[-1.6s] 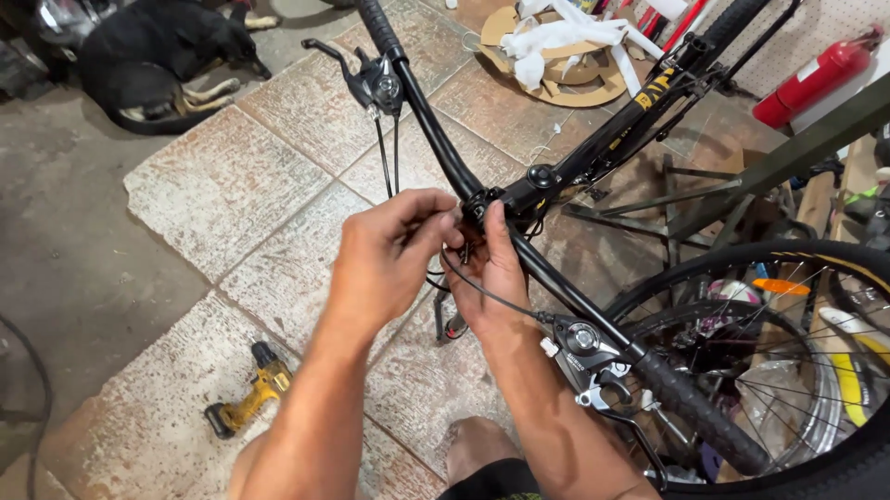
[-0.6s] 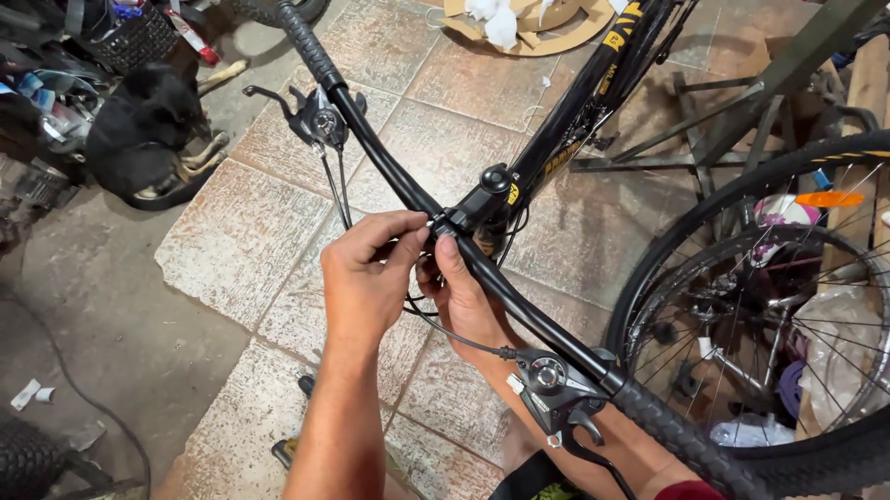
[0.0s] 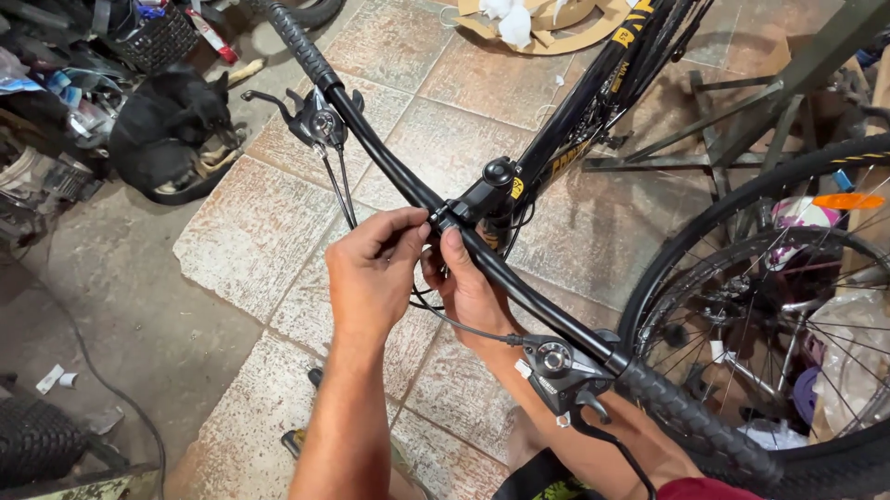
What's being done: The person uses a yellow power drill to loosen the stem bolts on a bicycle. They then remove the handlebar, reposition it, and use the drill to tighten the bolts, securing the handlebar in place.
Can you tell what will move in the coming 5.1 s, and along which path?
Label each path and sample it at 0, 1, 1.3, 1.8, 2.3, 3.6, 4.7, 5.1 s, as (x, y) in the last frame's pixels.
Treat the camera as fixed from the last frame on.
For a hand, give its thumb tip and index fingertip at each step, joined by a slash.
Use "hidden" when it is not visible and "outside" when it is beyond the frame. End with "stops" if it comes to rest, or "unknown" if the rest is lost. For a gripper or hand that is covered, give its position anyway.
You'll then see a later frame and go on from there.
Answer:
yellow cordless drill: (300, 428) (318, 401) (343, 407) (230, 362) (310, 341) (317, 335) (322, 346) (321, 333)
black bicycle handlebar: (449, 222) (513, 193) (505, 213) (468, 222) (450, 225) stops
left hand: (422, 228)/(423, 212) (340, 403)/(330, 391) (354, 425)/(324, 423) (288, 358)/(300, 359) (365, 348)/(370, 329) (374, 341)/(379, 331) (371, 348)/(381, 379) (363, 333)/(385, 357)
right hand: (447, 226)/(442, 227) (467, 221)/(454, 204) (458, 219)/(440, 203) (455, 229)/(442, 226) (451, 231)/(437, 229) (446, 231)/(446, 237) (447, 232)/(446, 233) (446, 229)/(445, 230)

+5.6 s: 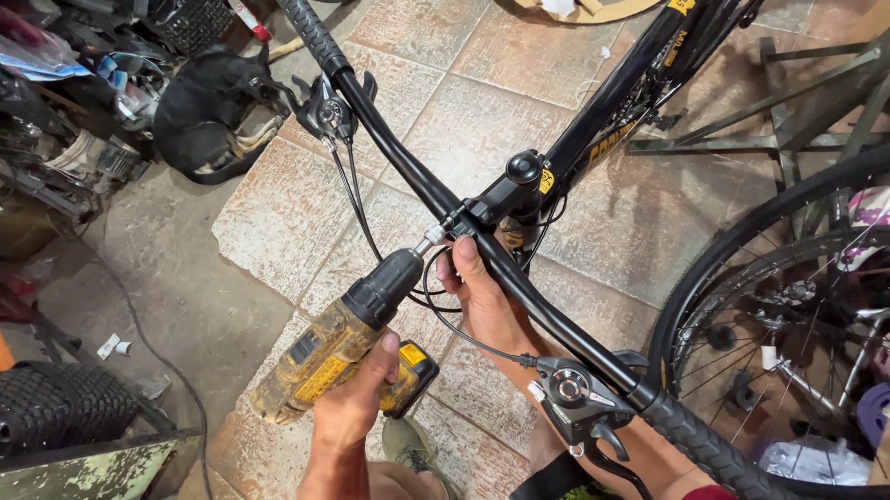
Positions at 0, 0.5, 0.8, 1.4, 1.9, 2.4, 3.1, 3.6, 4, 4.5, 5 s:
yellow cordless drill: (331, 350) (330, 350) (330, 347) (325, 345) (325, 345) (321, 344) (299, 486) outside (324, 484) (318, 473) (342, 403)
small stem bolt: hidden hidden hidden hidden hidden hidden hidden (481, 401) (446, 407) (416, 403) (470, 276)
left hand: (391, 340)/(387, 382) (391, 344)/(388, 382) (391, 339)/(390, 380) (391, 337)/(391, 376) (392, 334)/(394, 369) (377, 341)/(385, 330) (351, 475)/(350, 453) outside (357, 498)/outside (356, 488)/(353, 468) (334, 381)/(355, 386)
right hand: (460, 240)/(459, 243) (459, 240)/(453, 245) (460, 238)/(455, 241) (464, 238)/(444, 252) (443, 250)/(443, 235) (442, 261)/(455, 242) (504, 366)/(504, 370) (488, 394)/(481, 403) (452, 401)/(445, 401) (415, 401)/(410, 393) (523, 324)/(548, 281)

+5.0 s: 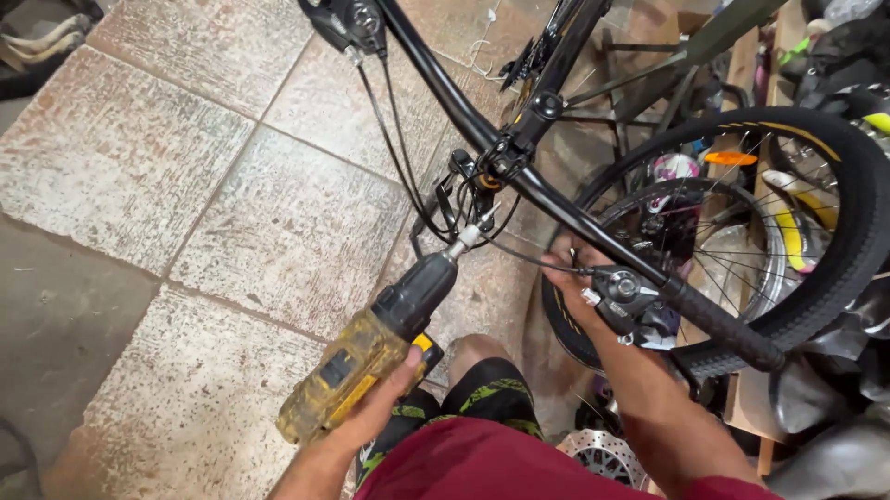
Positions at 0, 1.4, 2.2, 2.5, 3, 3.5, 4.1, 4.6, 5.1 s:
yellow cordless drill: (362, 358) (387, 322) (407, 321) (414, 322) (427, 322) (415, 314) (421, 307) (423, 301) (367, 356)
small stem bolt: (488, 215) (499, 180) (501, 180) (509, 179) (516, 176) (514, 176) (519, 172) (518, 170) hidden
left hand: (348, 337)/(371, 339) (444, 311)/(435, 298) (436, 307)/(427, 284) (444, 304)/(437, 298) (450, 308)/(441, 297) (449, 307)/(439, 291) (456, 299)/(447, 284) (440, 290)/(439, 273) (417, 356)/(407, 353)
right hand: (540, 254)/(553, 216) (546, 209)/(532, 164) (547, 208)/(531, 165) (549, 206)/(535, 165) (549, 203)/(535, 155) (547, 204)/(536, 161) (548, 206)/(537, 162) (547, 205)/(536, 163) (520, 287)/(512, 285)

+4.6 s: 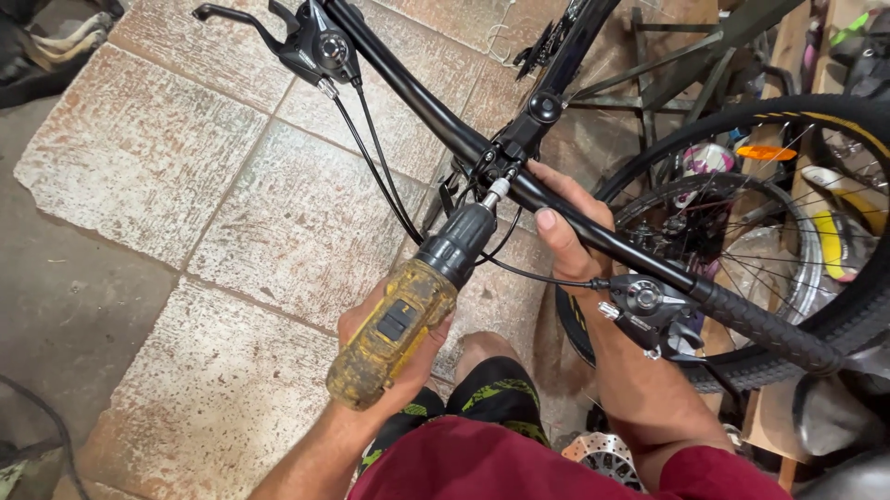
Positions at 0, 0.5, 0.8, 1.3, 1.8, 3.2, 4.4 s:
yellow cordless drill: (406, 311) (350, 364) (357, 397) (357, 415) (379, 424) (387, 310) (392, 293)
black bicycle handlebar: (496, 165) (503, 171) (503, 171) (503, 171) (503, 171) (511, 157) (524, 151)
small stem bolt: hidden hidden hidden (462, 303) (469, 302) (449, 190) (418, 192)
left hand: (425, 299)/(424, 282) (401, 366)/(391, 362) (392, 405)/(389, 394) (387, 423)/(378, 417) (387, 428)/(392, 406) (412, 320)/(415, 284) (402, 311)/(392, 279)
right hand: (539, 213)/(531, 166) (521, 290)/(512, 287) (472, 307)/(458, 301) (469, 284)/(452, 270) (475, 286)/(458, 267) (561, 204)/(560, 158) (581, 197)/(571, 153)

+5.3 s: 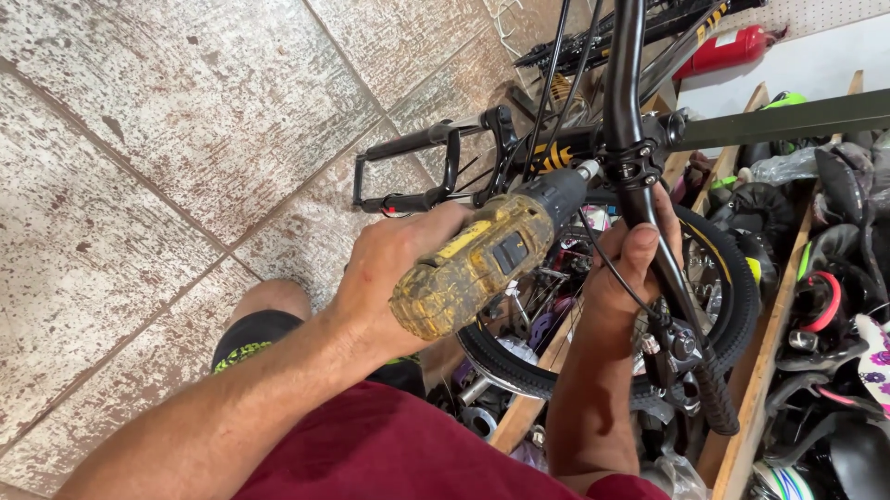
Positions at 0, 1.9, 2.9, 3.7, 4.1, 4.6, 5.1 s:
yellow cordless drill: (489, 256) (305, 329) (348, 391) (362, 400) (381, 354) (446, 293) (392, 331)
small stem bolt: hidden hidden (503, 307) (539, 304) (579, 233) (605, 194) (573, 235)
left hand: (493, 271)/(486, 242) (363, 343)/(349, 327) (399, 400)/(374, 407) (409, 402)/(395, 398) (447, 359)/(407, 366) (460, 295)/(442, 288) (441, 349)/(438, 317)
right hand: (647, 234)/(656, 187) (487, 348)/(470, 332) (514, 289)/(540, 272) (546, 328)/(562, 271) (582, 278)/(589, 244) (607, 228)/(692, 183) (631, 233)/(665, 188)

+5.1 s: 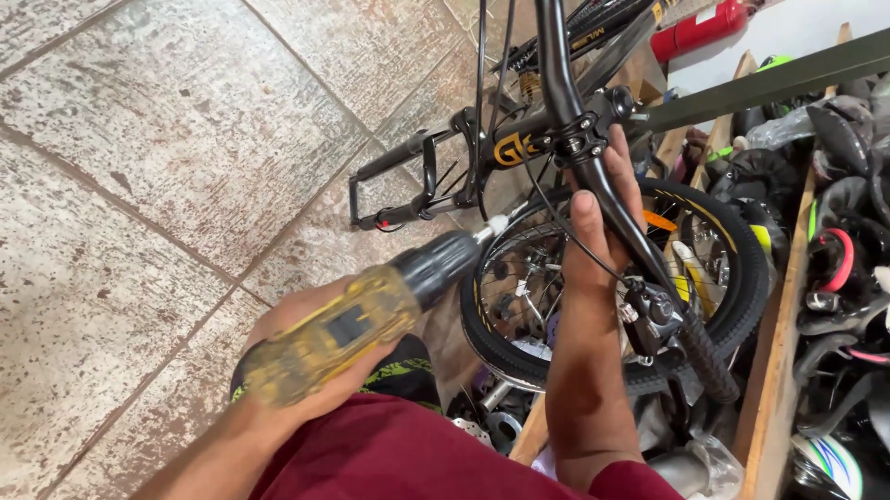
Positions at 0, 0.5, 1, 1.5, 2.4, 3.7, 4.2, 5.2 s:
yellow cordless drill: (355, 322) (430, 272) (446, 264) (447, 264) (453, 265) (460, 266) (464, 262) (458, 259)
small stem bolt: (517, 210) (551, 164) (553, 160) (550, 160) hidden hidden hidden hidden
left hand: (404, 334)/(399, 305) (457, 287)/(455, 258) (462, 273)/(446, 260) (471, 271)/(455, 257) (467, 277)/(460, 243) (469, 293)/(463, 259) (472, 283)/(465, 252) (465, 289)/(459, 253)
right hand: (579, 201)/(606, 154) (581, 191)/(602, 151) (582, 189)/(602, 148) (582, 191)/(602, 150) (583, 189)/(604, 147) (592, 188)/(607, 145) (596, 190)/(610, 146) (587, 186)/(607, 145)

